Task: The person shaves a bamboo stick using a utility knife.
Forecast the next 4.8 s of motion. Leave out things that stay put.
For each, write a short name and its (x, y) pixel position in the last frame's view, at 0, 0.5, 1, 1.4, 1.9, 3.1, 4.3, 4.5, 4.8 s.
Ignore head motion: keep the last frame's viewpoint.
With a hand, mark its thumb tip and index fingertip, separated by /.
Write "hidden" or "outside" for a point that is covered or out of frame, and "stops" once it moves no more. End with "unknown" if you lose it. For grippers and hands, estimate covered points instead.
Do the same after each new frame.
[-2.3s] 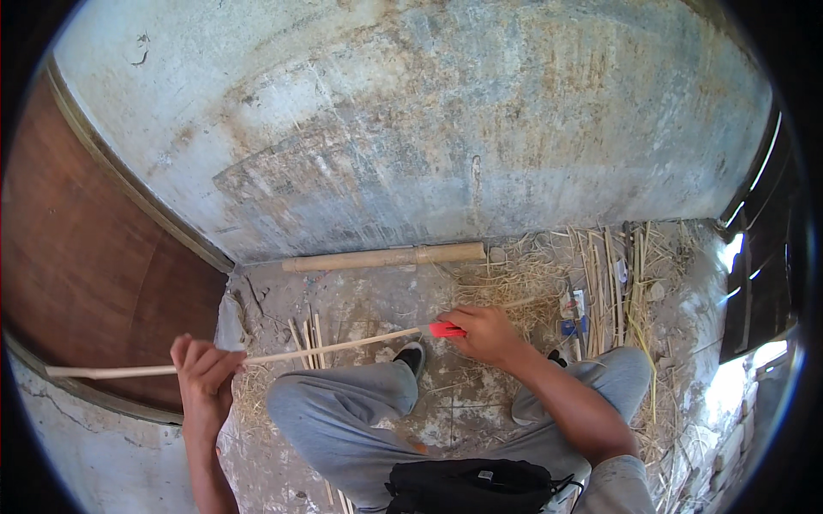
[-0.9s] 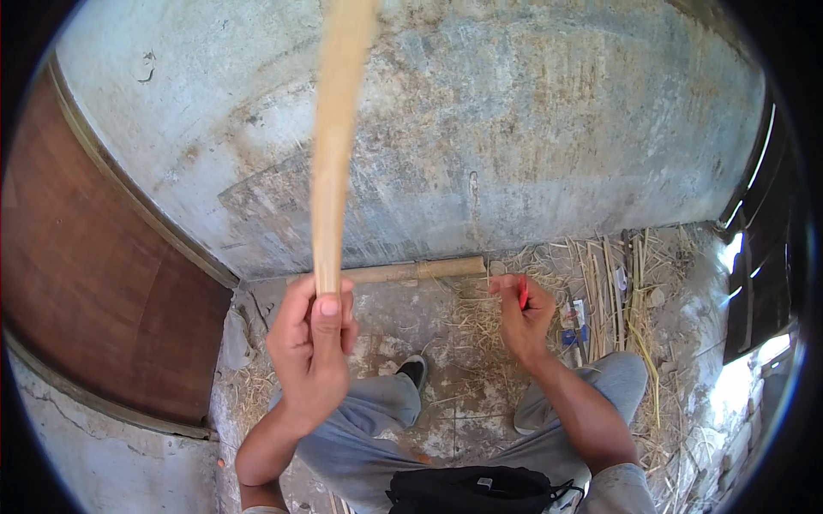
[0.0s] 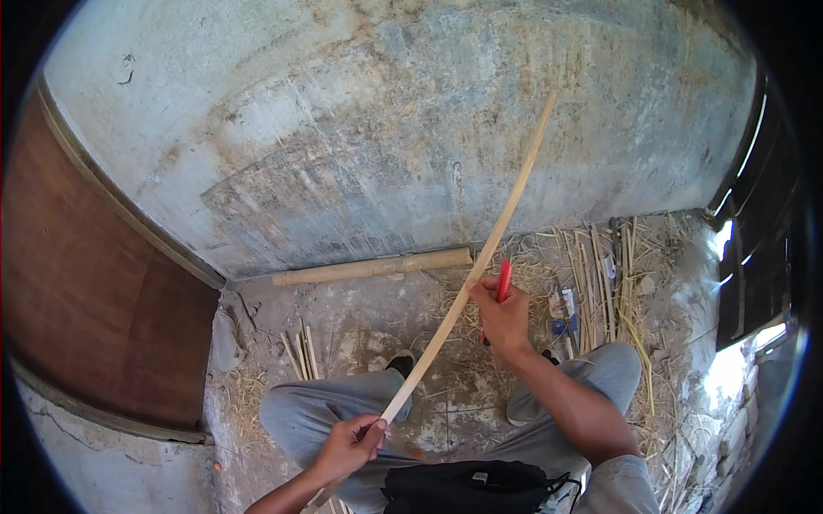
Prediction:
long thin bamboo strip: (444, 332) (453, 309) (444, 310) (441, 314) (441, 317) (437, 314) (442, 306) (440, 305) (459, 326)
red utility knife: (504, 279) (486, 296) (465, 299) (453, 330) (453, 330) (450, 330) (459, 312) (458, 310) (500, 267)
left hand: (383, 424)/(389, 429) (436, 349)/(440, 339) (426, 352)/(437, 355) (425, 358)/(433, 366) (422, 353)/(433, 370) (421, 357)/(431, 362) (421, 361)/(429, 360) (418, 361)/(428, 360) (430, 379)/(438, 379)
right hand: (474, 284)/(471, 288) (455, 304)/(457, 303) (466, 305)/(469, 296) (451, 338)/(456, 329) (451, 337)/(455, 329) (449, 338)/(458, 333) (455, 319)/(465, 314) (454, 317)/(464, 313) (491, 276)/(500, 276)

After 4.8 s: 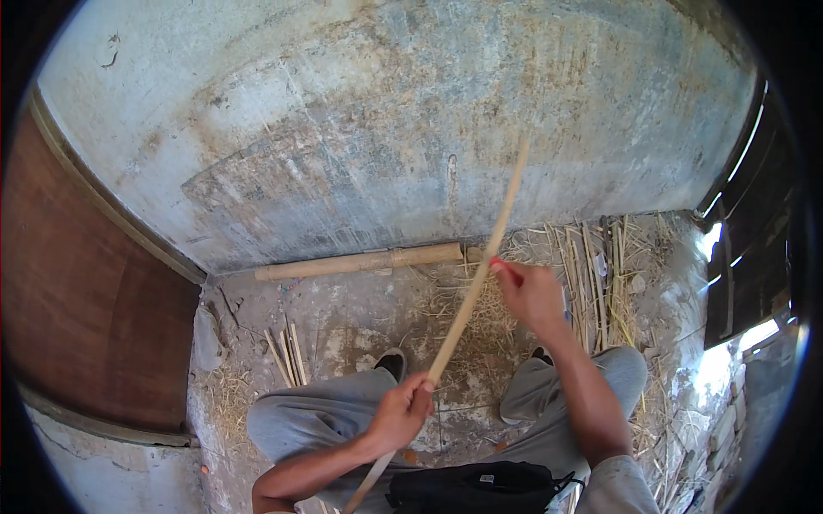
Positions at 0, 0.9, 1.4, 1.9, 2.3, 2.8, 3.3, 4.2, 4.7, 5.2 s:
long thin bamboo strip: (459, 326) (457, 318) (464, 318) (467, 315) (433, 315) (435, 313) (449, 318) (440, 311) (427, 305) (431, 305)
red utility knife: (502, 266) (496, 269) (512, 255) (515, 248) (457, 318) (454, 326) (472, 302) (475, 287) (458, 300) (458, 304)
left hand: (430, 383)/(436, 382) (427, 385)/(432, 383) (429, 378)/(436, 381) (430, 376)/(438, 380) (426, 367)/(431, 374) (425, 364)/(425, 381) (428, 372)/(430, 394) (421, 364)/(428, 384) (414, 359)/(425, 378) (418, 359)/(429, 366)
right hand: (493, 275)/(500, 275) (491, 277)/(499, 276) (507, 260)/(515, 260) (517, 251)/(521, 253) (463, 326)/(472, 320) (460, 331)/(471, 328) (488, 310)/(489, 310) (466, 300)/(483, 277) (457, 310)/(461, 293) (459, 311)/(460, 295)

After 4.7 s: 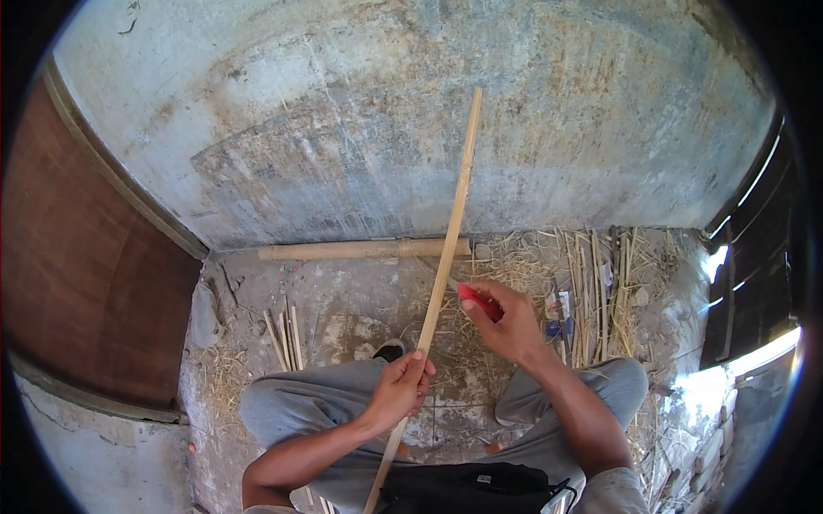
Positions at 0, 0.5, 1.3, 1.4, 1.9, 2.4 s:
red utility knife: (471, 296) (470, 300) (466, 309) (466, 309) (463, 314) (459, 320)
right hand: (469, 305)/(474, 288) (471, 307)/(473, 290) (464, 314)/(465, 299) (463, 315)/(465, 301) (457, 320)/(463, 309) (455, 325)/(462, 318)

